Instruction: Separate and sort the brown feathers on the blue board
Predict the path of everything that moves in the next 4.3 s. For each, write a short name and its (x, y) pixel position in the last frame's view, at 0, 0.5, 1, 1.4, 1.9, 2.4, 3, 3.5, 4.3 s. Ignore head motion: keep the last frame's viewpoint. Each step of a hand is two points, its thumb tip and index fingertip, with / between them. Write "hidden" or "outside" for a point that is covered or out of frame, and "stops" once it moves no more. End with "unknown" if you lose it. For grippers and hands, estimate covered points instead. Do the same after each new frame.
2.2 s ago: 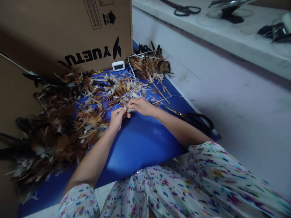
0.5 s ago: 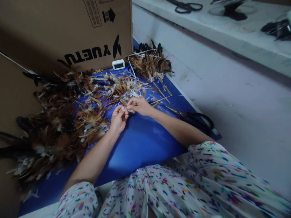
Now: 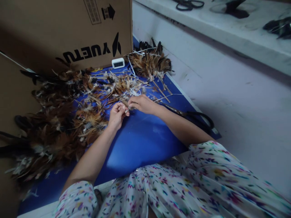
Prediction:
small brown and white feather tuft: (127, 107) (128, 108) (131, 112) (130, 112) (131, 112) (130, 113) (129, 113) (132, 111) (132, 111)
large bundle of brown feathers on sticks: (151, 62) (151, 62) (151, 62) (151, 62) (151, 62) (151, 62) (151, 62) (151, 62) (152, 33)
left hand: (127, 106)/(123, 107) (130, 108)/(125, 107) (133, 110)/(129, 109) (133, 110)/(130, 111) (132, 110)/(130, 111) (131, 109)/(129, 110) (131, 111)/(128, 112) stops
right hand: (130, 105)/(129, 107) (129, 105)/(131, 106) (128, 107)/(131, 107) (129, 106)/(128, 108) (132, 107)/(131, 109) (132, 107)/(132, 110) (128, 112)/(130, 111) (157, 84)/(158, 78) (169, 71)/(167, 64)

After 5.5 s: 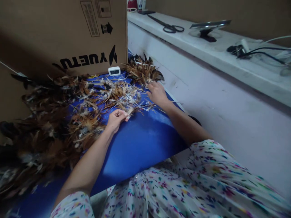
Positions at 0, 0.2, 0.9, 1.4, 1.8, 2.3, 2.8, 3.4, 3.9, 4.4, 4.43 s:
small brown and white feather tuft: (130, 113) (130, 115) (130, 118) (129, 118) (129, 118) stops
right hand: (147, 92)/(145, 89) (133, 112)/(130, 111) (132, 115)/(133, 117) (131, 117)/(130, 118) (133, 118)/(128, 115) (133, 117)/(131, 116) (130, 113)/(131, 115) (128, 115)/(130, 116) stops

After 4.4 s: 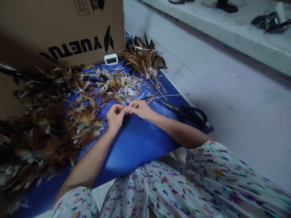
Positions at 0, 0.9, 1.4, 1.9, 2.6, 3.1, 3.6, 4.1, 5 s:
small brown and white feather tuft: (128, 110) (127, 109) (127, 109) (127, 110) (129, 113) (131, 110) (131, 111) (132, 111) (134, 114)
left hand: (128, 108)/(123, 108) (126, 107)/(121, 108) (126, 107)/(121, 108) (128, 109)/(124, 109) (130, 110)/(126, 107) (129, 107)/(128, 105) (134, 113)/(130, 110) (134, 112)/(130, 109) (135, 114)/(131, 112)
right hand: (127, 108)/(129, 110) (129, 109)/(130, 110) (127, 110)/(128, 109) (129, 111)/(129, 111) (130, 114)/(130, 112) (133, 110)/(133, 109) (132, 112)/(131, 110) (132, 111)/(132, 102) (134, 116)/(135, 108)

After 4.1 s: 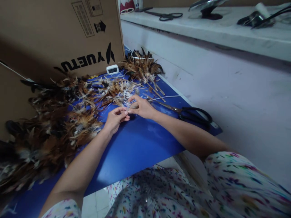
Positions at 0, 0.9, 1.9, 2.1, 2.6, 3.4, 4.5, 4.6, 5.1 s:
right hand: (129, 112)/(129, 103) (130, 116)/(131, 109) (129, 110)/(128, 111) (129, 111)/(127, 112) (129, 112)/(128, 114) (128, 109)/(129, 110) stops

